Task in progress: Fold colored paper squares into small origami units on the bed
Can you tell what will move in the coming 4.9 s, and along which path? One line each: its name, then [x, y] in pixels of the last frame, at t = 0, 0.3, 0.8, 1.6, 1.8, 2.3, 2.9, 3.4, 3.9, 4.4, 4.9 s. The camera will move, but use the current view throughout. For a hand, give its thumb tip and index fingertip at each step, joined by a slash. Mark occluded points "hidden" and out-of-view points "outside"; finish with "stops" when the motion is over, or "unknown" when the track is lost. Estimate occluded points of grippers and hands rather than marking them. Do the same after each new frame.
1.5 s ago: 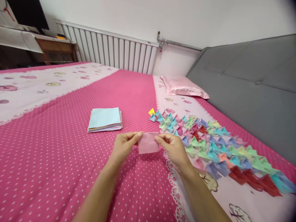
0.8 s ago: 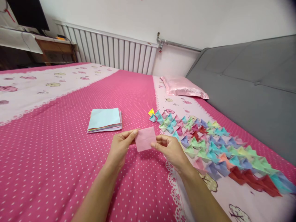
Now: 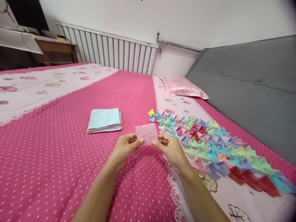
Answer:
pink origami paper: [147, 134] [147, 136] [145, 139] [145, 141] [146, 141] [153, 130] [139, 132] [139, 133] [139, 133] [141, 134] [140, 131]
left hand: [145, 140]/[147, 136] [145, 142]/[147, 140] [139, 141]/[143, 139] [136, 141]/[143, 139] [139, 139]/[144, 134] [155, 157]/[155, 137] [138, 131]/[138, 125] [142, 136]/[140, 128] [141, 137]/[139, 132] [145, 141]/[143, 134] [144, 141]/[145, 139]
right hand: [153, 142]/[152, 138] [153, 142]/[152, 136] [155, 138]/[153, 134] [152, 144]/[146, 138] [152, 143]/[147, 138] [164, 132]/[168, 128] [155, 138]/[159, 129] [156, 142]/[155, 126] [157, 142]/[154, 130] [159, 141]/[158, 126] [156, 142]/[157, 127]

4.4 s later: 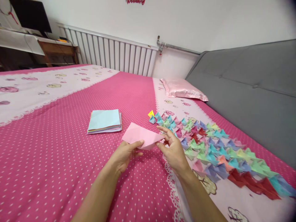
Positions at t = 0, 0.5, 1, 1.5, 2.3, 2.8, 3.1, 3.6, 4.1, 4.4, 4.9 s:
pink origami paper: [141, 136] [140, 132] [142, 132] [144, 133] [141, 130] [141, 131] [151, 145] [151, 148] [151, 153] [149, 154] [152, 158]
left hand: [145, 142]/[143, 136] [144, 142]/[145, 140] [145, 141]/[146, 138] [148, 144]/[147, 141] [142, 137]/[140, 141] [139, 136]/[137, 136] [147, 144]/[146, 146] [147, 144]/[149, 143] [146, 143]/[148, 140] [144, 143]/[147, 141] [150, 146]/[148, 144]
right hand: [159, 142]/[158, 127] [155, 143]/[157, 128] [153, 143]/[154, 130] [152, 143]/[154, 130] [152, 142]/[156, 132] [151, 145]/[152, 138] [156, 139]/[160, 128] [158, 141]/[158, 130] [161, 142]/[155, 140] [162, 143]/[154, 142] [153, 148]/[156, 147]

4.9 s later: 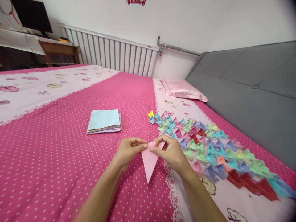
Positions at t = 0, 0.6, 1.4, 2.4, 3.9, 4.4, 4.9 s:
pink origami paper: [151, 158] [154, 140] [157, 144] [158, 151] [147, 140] [153, 143] [157, 150]
left hand: [150, 146]/[148, 144] [147, 138]/[145, 133] [150, 143]/[148, 149] [151, 145]/[150, 151] [142, 136]/[142, 138] [146, 139]/[147, 143] [151, 143]/[154, 146]
right hand: [152, 148]/[155, 147] [153, 139]/[151, 140] [153, 142]/[153, 140] [167, 132]/[165, 133] [154, 146]/[152, 134] [152, 145]/[151, 134] [153, 147]/[149, 138]

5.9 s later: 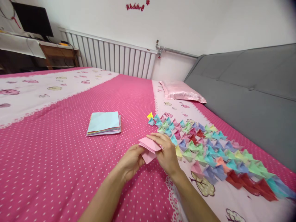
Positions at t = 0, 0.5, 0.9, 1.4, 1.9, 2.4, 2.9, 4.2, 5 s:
pink origami paper: [149, 149] [146, 145] [144, 147] [148, 148] [149, 150] [153, 146] [149, 142] [145, 146] [145, 146]
left hand: [149, 147]/[154, 142] [139, 145]/[148, 136] [147, 143]/[150, 136] [152, 146]/[155, 143] [155, 148]/[153, 156] [156, 150]/[154, 157] [152, 145]/[153, 149] [143, 141]/[146, 144] [144, 141]/[147, 145]
right hand: [156, 145]/[147, 135] [151, 155]/[146, 135] [149, 145]/[144, 134] [153, 141]/[152, 127] [154, 141]/[152, 142] [160, 136]/[157, 136] [156, 138]/[155, 140] [156, 150]/[150, 138] [155, 146]/[150, 142]

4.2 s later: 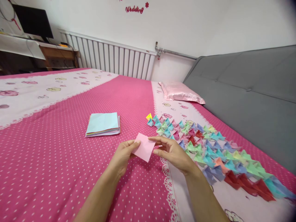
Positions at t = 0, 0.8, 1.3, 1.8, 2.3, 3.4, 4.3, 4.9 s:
pink origami paper: [144, 147] [144, 147] [147, 150] [149, 149] [149, 150] [153, 159] [146, 142] [146, 136]
left hand: [141, 141]/[145, 145] [143, 142]/[145, 146] [145, 143]/[151, 147] [145, 142]/[152, 147] [149, 147]/[153, 146] [151, 151]/[147, 162] [136, 135]/[147, 142] [143, 142]/[141, 147]
right hand: [154, 151]/[149, 139] [154, 147]/[149, 143] [150, 146]/[151, 147] [150, 144]/[156, 144] [152, 143]/[156, 139] [151, 146]/[150, 145] [158, 137]/[158, 138] [150, 143]/[152, 140]

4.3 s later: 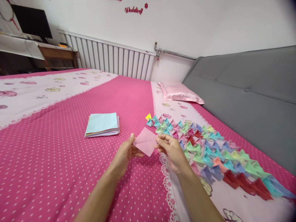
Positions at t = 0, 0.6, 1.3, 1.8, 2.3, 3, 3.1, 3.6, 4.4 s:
left hand: [136, 135]/[146, 142] [142, 143]/[140, 147] [146, 145]/[145, 146] [144, 145]/[146, 139] stops
right hand: [157, 137]/[158, 138] [149, 143]/[151, 141] [153, 142]/[153, 140] [158, 143]/[156, 138] [160, 143]/[157, 139] [159, 145]/[156, 136] [159, 145]/[155, 137] [158, 141]/[155, 139] [158, 140]/[155, 139]

